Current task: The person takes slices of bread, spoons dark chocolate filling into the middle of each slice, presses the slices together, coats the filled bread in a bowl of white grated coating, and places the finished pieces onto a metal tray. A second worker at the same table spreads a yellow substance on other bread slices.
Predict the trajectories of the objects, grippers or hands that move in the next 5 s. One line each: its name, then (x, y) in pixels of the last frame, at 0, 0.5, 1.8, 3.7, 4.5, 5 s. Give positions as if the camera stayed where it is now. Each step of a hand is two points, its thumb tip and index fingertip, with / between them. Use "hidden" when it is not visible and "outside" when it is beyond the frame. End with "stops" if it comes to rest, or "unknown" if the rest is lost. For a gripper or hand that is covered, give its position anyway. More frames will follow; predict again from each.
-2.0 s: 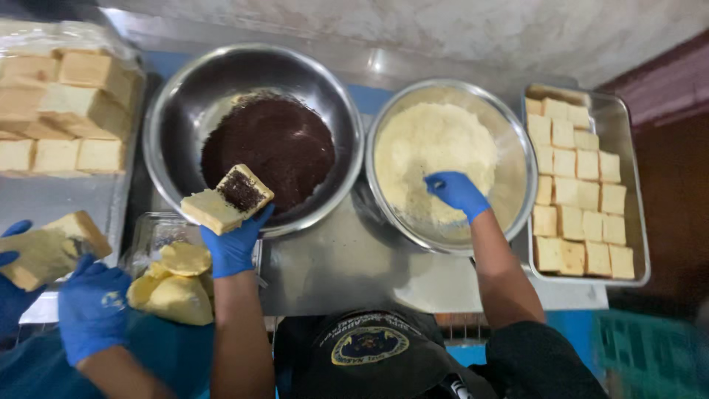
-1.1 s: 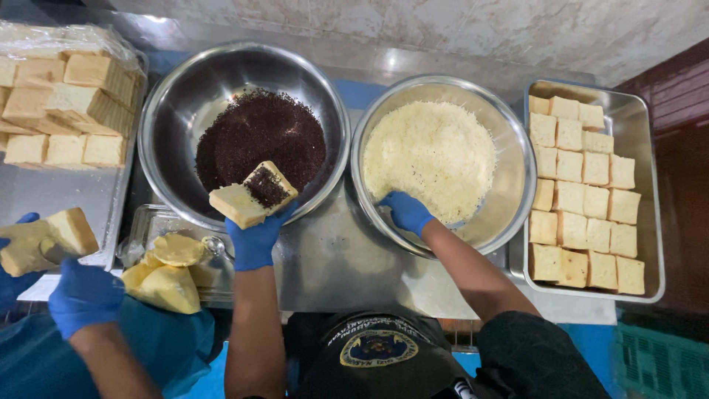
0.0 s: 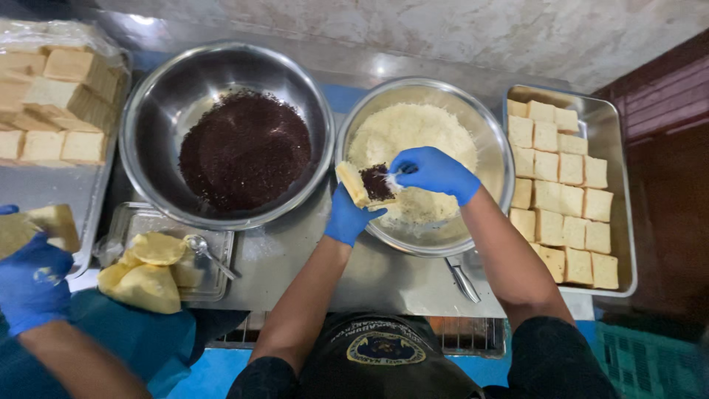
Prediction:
split white bread piece: (367, 185) (382, 183) (373, 185) hidden hidden hidden
split white bread piece: (35, 231) (35, 231) (35, 231) (35, 231) (268, 216) (228, 213)
left hand: (348, 175)/(370, 170) (365, 174)/(380, 168) (353, 172)/(369, 166) unknown
right hand: (398, 180)/(394, 174) (397, 174)/(390, 170) (422, 165)/(421, 153) (551, 141)/(566, 119) (299, 178)/(289, 165) (284, 199)/(274, 185)

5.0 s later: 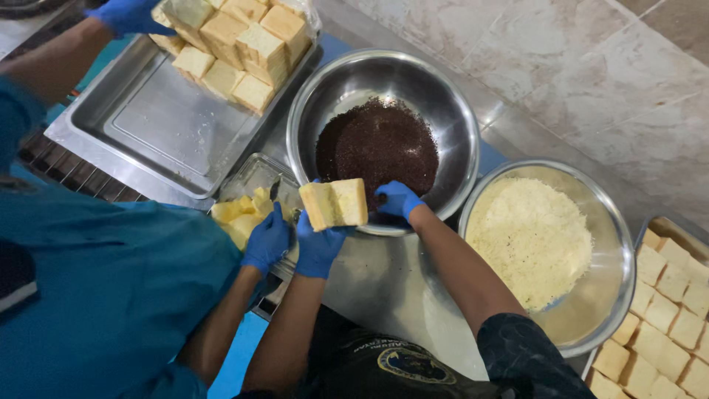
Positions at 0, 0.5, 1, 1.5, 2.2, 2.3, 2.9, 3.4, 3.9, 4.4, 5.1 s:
split white bread piece: (333, 204) (361, 188) (378, 182) (373, 182) (373, 180) (372, 180) (377, 183) (367, 179) (366, 182) (342, 176) (362, 178)
left hand: (340, 215)/(326, 189) (334, 178)/(354, 169) (351, 172)/(373, 164) (348, 172)/(371, 165) (346, 172)/(364, 163) (345, 171)/(364, 162) (354, 171)/(372, 164) (342, 169)/(363, 163) (342, 169)/(360, 163) (322, 167)/(339, 159) (337, 167)/(356, 160)
right hand: (372, 208)/(368, 192) (397, 183)/(391, 180) (388, 169)/(384, 164) (387, 174)/(380, 169) (392, 166)/(385, 159) (394, 167)/(387, 161) (391, 165)/(378, 159) (388, 176)/(372, 169) (376, 168)/(363, 155) (368, 209)/(361, 202) (377, 174)/(370, 164)

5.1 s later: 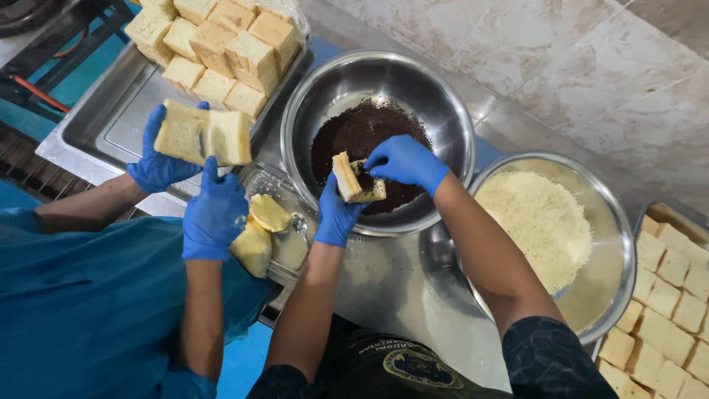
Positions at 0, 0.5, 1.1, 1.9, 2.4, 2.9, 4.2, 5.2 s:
split white bread piece: (359, 180) (361, 181) (329, 176) (368, 191) (397, 205) (461, 231) (489, 240) (484, 236)
left hand: (334, 170)/(352, 162) (338, 171)/(356, 164) (345, 189)/(325, 166) (344, 182)/(360, 173) (383, 203)/(385, 185) (442, 222)/(448, 206) (487, 259)/(479, 220) (466, 225)/(474, 215)
right hand: (374, 175)/(367, 165) (372, 166)/(364, 158) (427, 189)/(423, 166) (463, 274)/(448, 261) (450, 281)/(447, 263) (459, 284)/(454, 277) (514, 235)/(510, 224) (513, 249)/(510, 238)

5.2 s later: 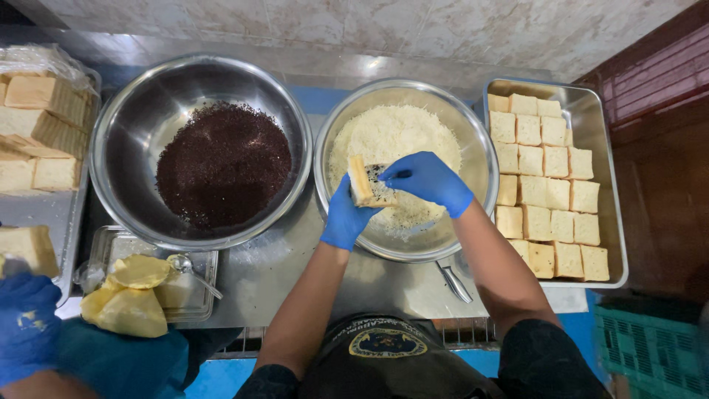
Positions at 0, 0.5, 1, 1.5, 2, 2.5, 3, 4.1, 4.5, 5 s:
split white bread piece: (371, 183) (366, 195) (372, 201) (519, 179) (554, 137) (548, 142) (575, 133) stops
split white bread piece: (27, 250) (27, 250) (27, 250) (27, 250) (27, 250) (27, 250) (27, 250) (181, 236) (191, 250) (149, 258)
left hand: (356, 181)/(361, 167) (339, 180)/(358, 171) (354, 187)/(364, 173) (408, 194)/(411, 176) (374, 204)/(373, 192) (385, 201)/(384, 189) (185, 262)/(191, 233) (221, 217)/(250, 196) (269, 244)/(264, 215) (175, 252)/(192, 226)
right hand: (391, 184)/(386, 175) (396, 196)/(390, 180) (386, 201)/(386, 186) (519, 184)/(516, 168) (549, 136)/(545, 129) (536, 143)/(530, 139) (523, 130)/(518, 121) (285, 200)/(275, 189) (283, 185)/(279, 176) (263, 209)/(260, 189)

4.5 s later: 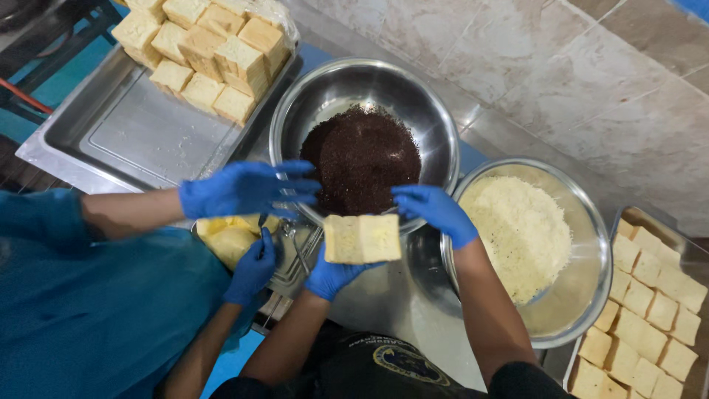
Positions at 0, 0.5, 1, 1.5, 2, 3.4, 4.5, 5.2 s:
split white bread piece: (362, 238) (299, 220) (332, 198) (354, 190) (353, 188) (355, 184) (331, 179) (349, 183)
left hand: (365, 249)/(368, 221) (274, 212)/(297, 197) (313, 189)/(328, 178) (321, 174)/(354, 171) (322, 173)/(354, 169) (323, 172)/(352, 167) (299, 167)/(327, 162) (315, 166)/(348, 164)
right hand: (397, 203)/(391, 192) (353, 210)/(357, 191) (360, 214)/(356, 208) (370, 171)/(364, 167) (369, 174)/(363, 168) (382, 168)/(367, 165) (353, 219)/(349, 209) (354, 169)/(346, 162)

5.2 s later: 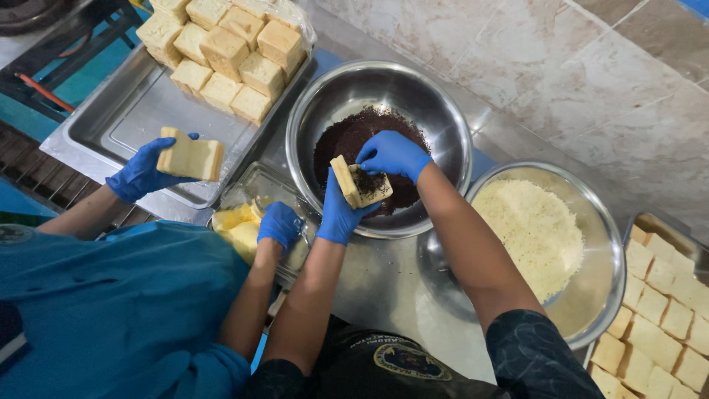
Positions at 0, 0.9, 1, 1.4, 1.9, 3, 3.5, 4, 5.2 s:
split white bread piece: (361, 183) (357, 178) (352, 176) (316, 172) (342, 186) (443, 233) (457, 236) (474, 245) (483, 246)
left hand: (328, 166)/(359, 165) (326, 162)/(359, 159) (334, 165)/(354, 158) (314, 172)/(312, 157) (322, 173)/(343, 167) (432, 221)/(441, 208) (440, 215)/(458, 216) (456, 219)/(476, 227) (463, 220)/(482, 225)
right hand: (366, 169)/(358, 163) (384, 173)/(375, 167) (385, 169)/(376, 159) (472, 238)/(472, 226) (474, 284)/(475, 270) (453, 290)/(450, 277) (475, 282)/(471, 275) (505, 253)/(501, 243) (519, 244)/(514, 233)

